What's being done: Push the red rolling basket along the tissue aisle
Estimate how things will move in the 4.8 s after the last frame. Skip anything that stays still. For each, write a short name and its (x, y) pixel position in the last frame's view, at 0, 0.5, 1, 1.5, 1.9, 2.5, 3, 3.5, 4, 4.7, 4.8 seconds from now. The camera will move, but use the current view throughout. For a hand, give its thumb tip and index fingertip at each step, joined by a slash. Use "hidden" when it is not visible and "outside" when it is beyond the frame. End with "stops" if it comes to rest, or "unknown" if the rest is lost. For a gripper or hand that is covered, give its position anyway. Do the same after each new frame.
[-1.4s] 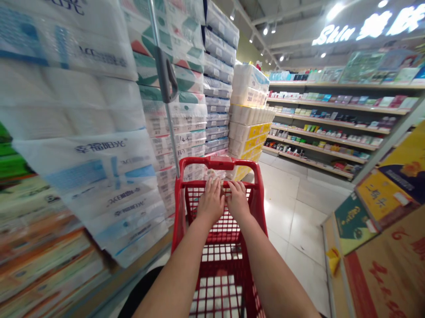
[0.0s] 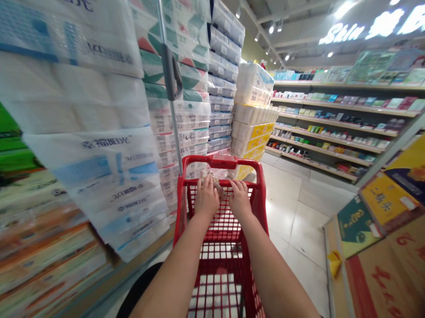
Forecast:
crumpled whitish cloth: (215, 185) (221, 181) (222, 184) (225, 181) (223, 179) (244, 180) (244, 181) (246, 181) (248, 180) (240, 195) (238, 195)
left hand: (217, 190)/(216, 176) (222, 192)/(222, 178) (218, 191)/(220, 177) (222, 193)/(224, 178) (221, 194)/(220, 173) (212, 191)/(211, 180) (226, 215)/(225, 206) (228, 212)/(223, 213) (232, 203)/(225, 209) (226, 209)/(225, 211) (226, 211)/(225, 212)
right hand: (234, 195)/(229, 181) (233, 193)/(229, 181) (233, 192)/(229, 181) (234, 192)/(229, 182) (227, 192)/(221, 178) (240, 187)/(238, 180) (243, 189)/(238, 178) (244, 189)/(243, 176) (241, 189)/(236, 178) (231, 197)/(223, 197) (230, 199)/(223, 200)

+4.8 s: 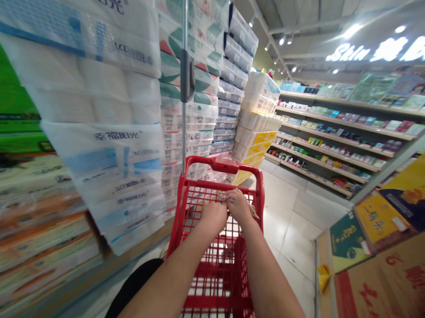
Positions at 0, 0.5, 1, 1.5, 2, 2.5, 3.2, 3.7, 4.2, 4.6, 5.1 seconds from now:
red shopping cart: (216, 239) (215, 261) (215, 265) (220, 274) (222, 262) (237, 248) (236, 239) (231, 238) stops
crumpled whitish cloth: (238, 200) (236, 217) (235, 218) (240, 222) (244, 217) (276, 201) (256, 197) (240, 196) (248, 193) (243, 200) (234, 200)
left hand: (224, 214)/(223, 215) (221, 221)/(224, 219) (219, 225)/(223, 220) (214, 232)/(209, 230) (221, 221)/(219, 213) (237, 213)/(236, 207) (237, 207)/(237, 198) (233, 206)/(231, 199) (230, 209)/(229, 198) (230, 209)/(230, 198) (228, 209)/(227, 208)
right hand: (230, 202)/(222, 203) (232, 226)/(222, 214) (227, 227)/(219, 222) (229, 229)/(222, 224) (234, 223)/(227, 220) (268, 217)/(270, 196) (254, 206)/(248, 194) (248, 204)/(240, 194) (253, 204)/(248, 196) (256, 207)/(252, 190) (235, 208)/(233, 193)

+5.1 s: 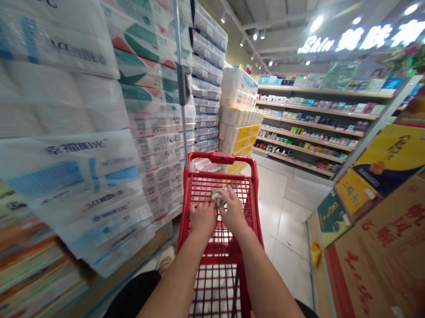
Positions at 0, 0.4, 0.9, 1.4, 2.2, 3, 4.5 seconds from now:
red shopping cart: (218, 238) (218, 238) (219, 238) (219, 239) (222, 240) (228, 243) (223, 247)
crumpled whitish cloth: (220, 198) (231, 187) (229, 198) (229, 205) (211, 182) (228, 187) (226, 196)
left hand: (215, 207)/(215, 207) (216, 207)/(216, 197) (217, 207)/(216, 197) (216, 208)/(216, 199) (215, 215)/(218, 211) (222, 212)/(226, 208) (218, 211)/(219, 202)
right hand: (222, 205)/(219, 190) (238, 195)/(234, 184) (234, 210)/(227, 193) (228, 215)/(224, 198) (201, 196)/(202, 183) (232, 199)/(222, 185) (232, 201)/(222, 198)

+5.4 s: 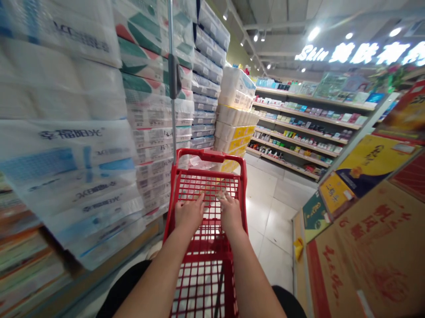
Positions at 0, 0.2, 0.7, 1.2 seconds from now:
crumpled whitish cloth: (223, 196) (222, 196) (208, 201) (211, 201)
right hand: (226, 207)/(215, 199) (222, 205)/(212, 198) (216, 209)/(207, 205) (217, 209)/(209, 201)

